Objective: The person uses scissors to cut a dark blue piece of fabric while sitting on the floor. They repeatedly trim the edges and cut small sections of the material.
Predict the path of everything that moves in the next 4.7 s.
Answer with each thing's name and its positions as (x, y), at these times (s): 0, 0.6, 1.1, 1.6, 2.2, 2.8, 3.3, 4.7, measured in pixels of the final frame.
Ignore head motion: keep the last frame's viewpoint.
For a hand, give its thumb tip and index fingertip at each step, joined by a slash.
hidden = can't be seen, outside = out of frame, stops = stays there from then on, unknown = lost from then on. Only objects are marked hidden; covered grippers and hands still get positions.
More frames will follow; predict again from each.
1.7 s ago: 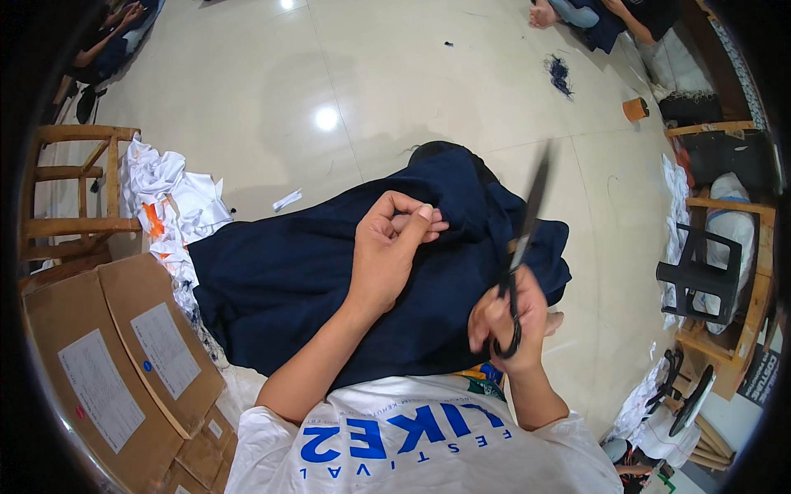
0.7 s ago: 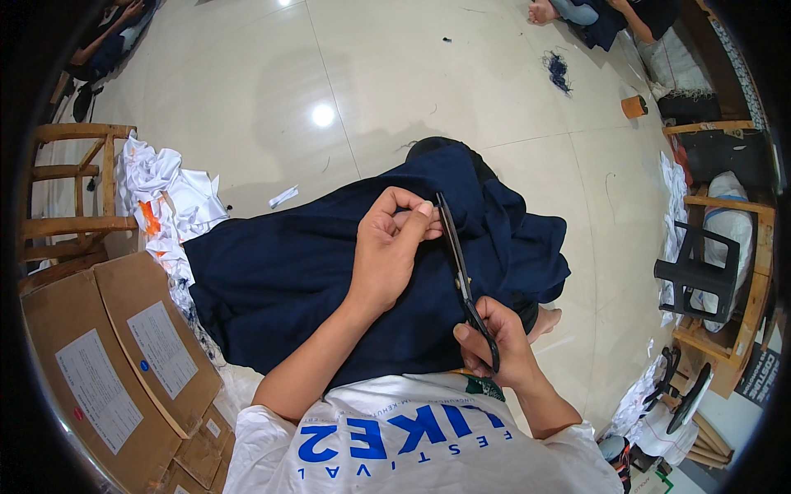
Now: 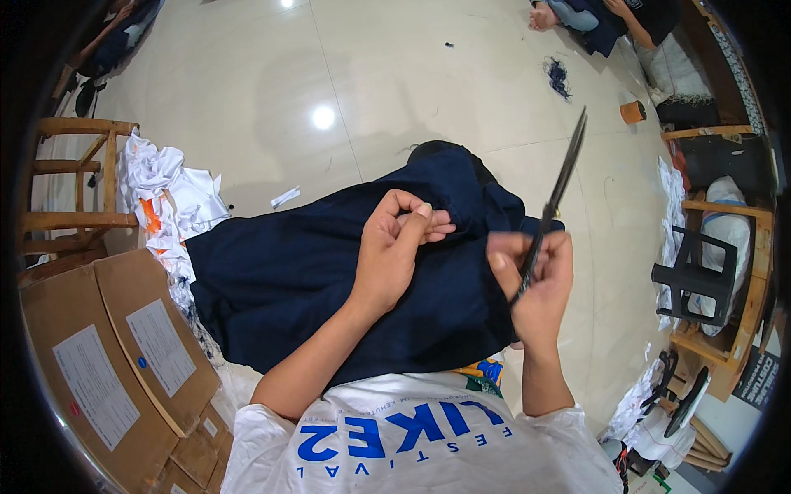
black tailor's scissors: (549, 214) (517, 157) (505, 157) (506, 142) (532, 131) (514, 135) (502, 144) (506, 149)
dark blue fabric garment: (368, 274) (369, 271) (352, 284) (361, 280) (365, 281) (365, 280) (374, 286) (342, 289)
left hand: (424, 206)/(427, 212) (143, 280)/(135, 283) (210, 243)/(200, 229) (187, 259)/(186, 248) (165, 305)/(167, 297) (208, 281)/(196, 269) (452, 205)/(456, 187) (223, 291)/(196, 265)
right hand: (488, 256)/(523, 251) (477, 195)/(504, 197) (463, 200)/(501, 195) (474, 181)/(499, 177) (500, 170)/(526, 172) (485, 176)/(508, 174) (473, 183)/(491, 185) (470, 216)/(500, 188)

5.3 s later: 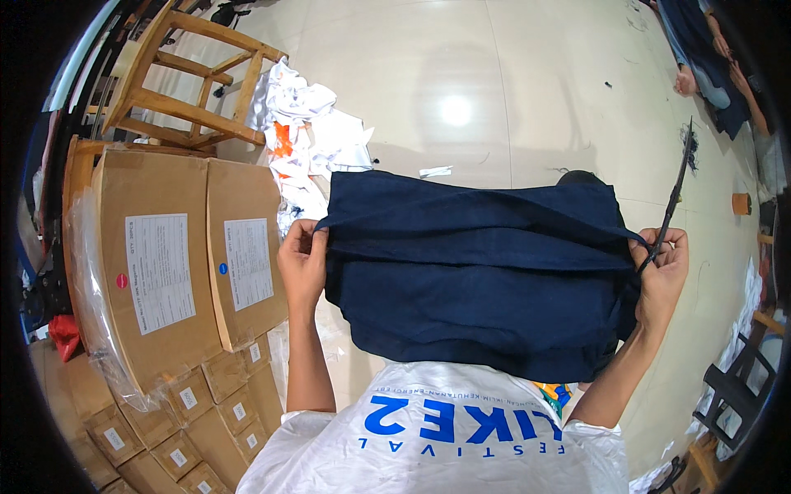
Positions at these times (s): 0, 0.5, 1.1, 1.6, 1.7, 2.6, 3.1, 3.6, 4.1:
black tailor's scissors: (675, 198) (704, 310) (695, 306) (629, 187) (634, 187) (611, 205) (595, 208) (615, 214) (612, 217)
dark blue fabric garment: (476, 272) (481, 274) (507, 277) (499, 271) (490, 275) (498, 278) (497, 275) (512, 277) (517, 281)
left hand: (322, 229)/(323, 230) (281, 296)/(280, 285) (393, 202)/(391, 186) (579, 199)/(578, 187) (577, 201)/(576, 190) (566, 265)/(579, 262) (569, 234)/(564, 209) (581, 224)/(579, 203) (581, 237)/(581, 201)
right hand: (634, 241)/(656, 235) (657, 324)/(678, 312) (653, 314)/(669, 321) (605, 209)/(625, 214) (611, 210)/(628, 216) (580, 245)/(610, 246) (576, 250)/(603, 247) (590, 242)/(613, 250) (593, 239)/(617, 251)

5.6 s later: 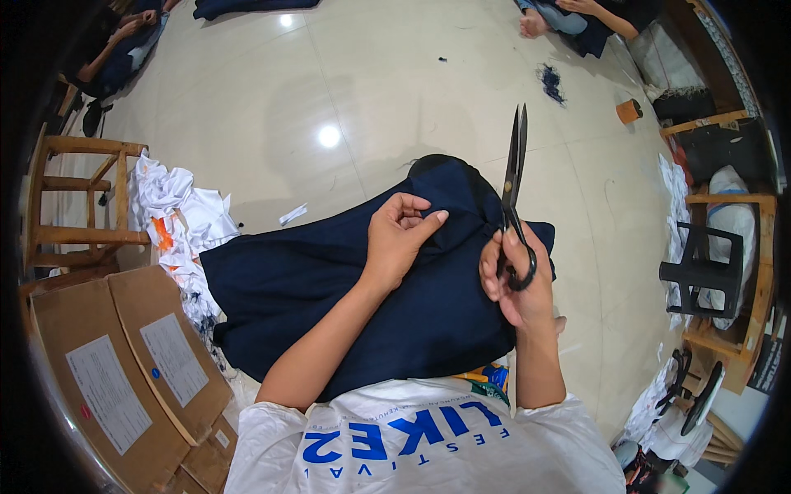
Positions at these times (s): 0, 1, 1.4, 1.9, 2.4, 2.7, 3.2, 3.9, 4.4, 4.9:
black tailor's scissors: (509, 200) (472, 281) (471, 277) (471, 275) (478, 286) (475, 290) (473, 284) (470, 283) (512, 216) (456, 175)
dark blue fabric garment: (381, 287) (395, 281) (397, 281) (399, 280) (400, 281) (399, 281) (398, 281) (397, 282) (391, 284) (384, 286)
left hand: (442, 217)/(429, 207) (423, 209)/(424, 212) (426, 212)/(426, 215) (420, 209)/(425, 218) (418, 209)/(427, 215) (423, 207)/(428, 217) (424, 207)/(430, 219) (426, 206)/(431, 217) (401, 202)/(411, 208) (364, 206)/(385, 214)
right hand: (510, 229)/(504, 244) (492, 303)/(497, 320) (489, 293)/(495, 314) (487, 297)/(494, 315) (500, 311)/(504, 326) (496, 314)/(503, 329) (494, 308)/(500, 324) (486, 314)/(499, 327) (483, 254)/(511, 255) (443, 219)/(470, 209)

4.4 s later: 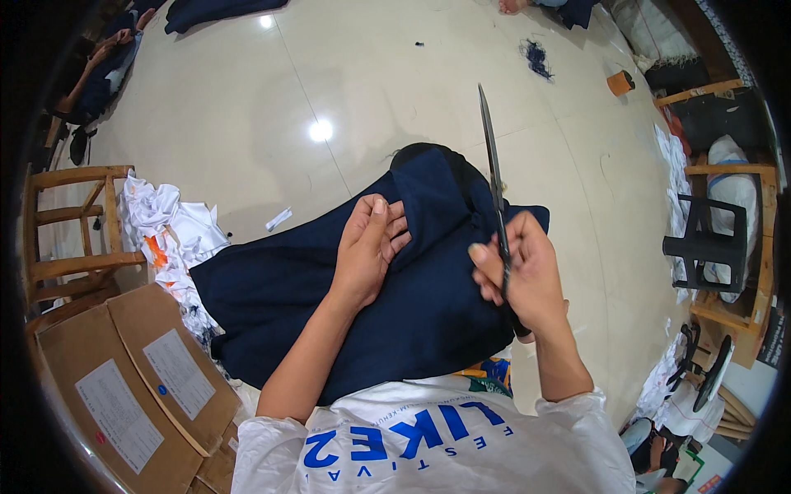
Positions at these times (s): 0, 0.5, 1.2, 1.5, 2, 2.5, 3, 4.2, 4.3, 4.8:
black tailor's scissors: (498, 204) (436, 164) (460, 152) (458, 150) (478, 148) (473, 150) (455, 159) (475, 149) (509, 153) (447, 288)
left hand: (380, 198)/(392, 203) (341, 206)/(364, 212) (304, 223)/(295, 192) (416, 203)/(414, 192) (415, 198)/(409, 205) (429, 212)/(437, 191) (422, 209)/(421, 204) (422, 199)/(419, 197) (417, 193)/(415, 194) (410, 187)/(409, 191)
right hand: (469, 247)/(501, 246) (427, 211)/(454, 199) (438, 196)/(460, 194) (438, 196)/(460, 191) (450, 193)/(468, 191) (450, 186)/(462, 185) (440, 186)/(450, 188) (456, 175)/(470, 183) (478, 182)/(489, 194) (458, 328)/(466, 338)

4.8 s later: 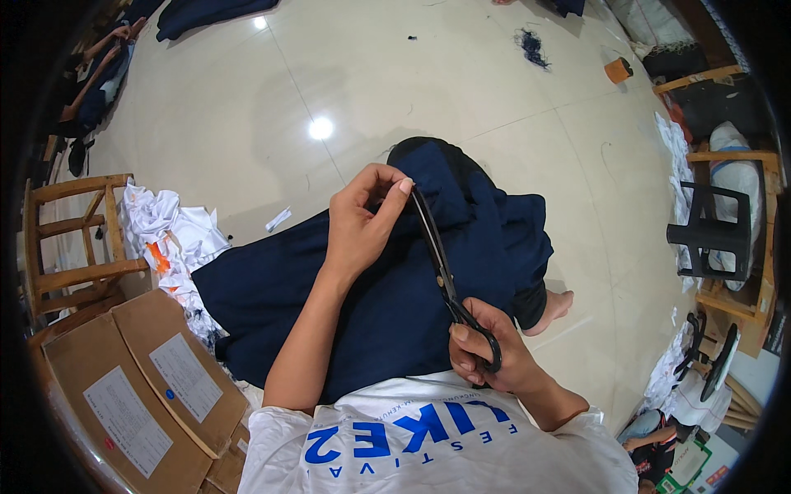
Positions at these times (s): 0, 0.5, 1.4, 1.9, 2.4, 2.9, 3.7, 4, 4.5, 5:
black tailor's scissors: (446, 284) (446, 275) (451, 158) (468, 149) (462, 148) (472, 143) (474, 260) (487, 164) (428, 141) (446, 148)
left hand: (406, 183)/(405, 187) (407, 189)/(406, 191) (410, 194)/(410, 196) (407, 202)/(407, 191) (410, 204)/(409, 193) (404, 200)/(404, 207) (402, 188)/(397, 190) (403, 189)/(398, 192) (395, 191)/(394, 196) (400, 194)/(395, 200)
right hand: (458, 324)/(468, 334) (451, 316)/(464, 327) (425, 209)/(467, 200) (440, 186)/(460, 190) (436, 187)/(456, 190) (439, 187)/(465, 191) (468, 307)/(483, 309) (448, 217)/(488, 214) (419, 190)/(440, 186) (428, 178)/(439, 181)

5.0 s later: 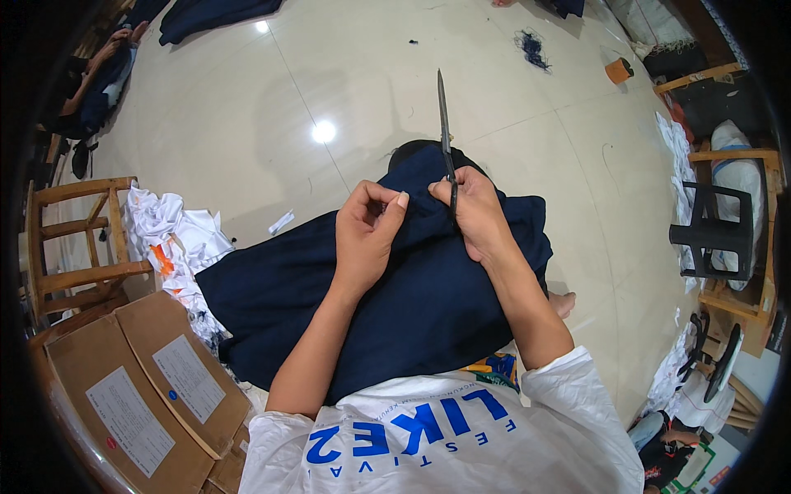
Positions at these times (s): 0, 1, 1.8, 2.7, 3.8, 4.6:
black tailor's scissors: (446, 151) (442, 279) (443, 275) (431, 155) (476, 144) (515, 180)
left hand: (401, 197)/(397, 203) (393, 190)/(395, 198) (397, 195)/(397, 203) (342, 214)/(343, 224) (419, 206)/(413, 198) (419, 237)/(413, 233)
right hand: (429, 181)/(440, 184) (443, 320)/(462, 329) (441, 315)/(461, 325) (416, 199)/(444, 190) (446, 199)/(461, 181) (462, 219)/(504, 202)

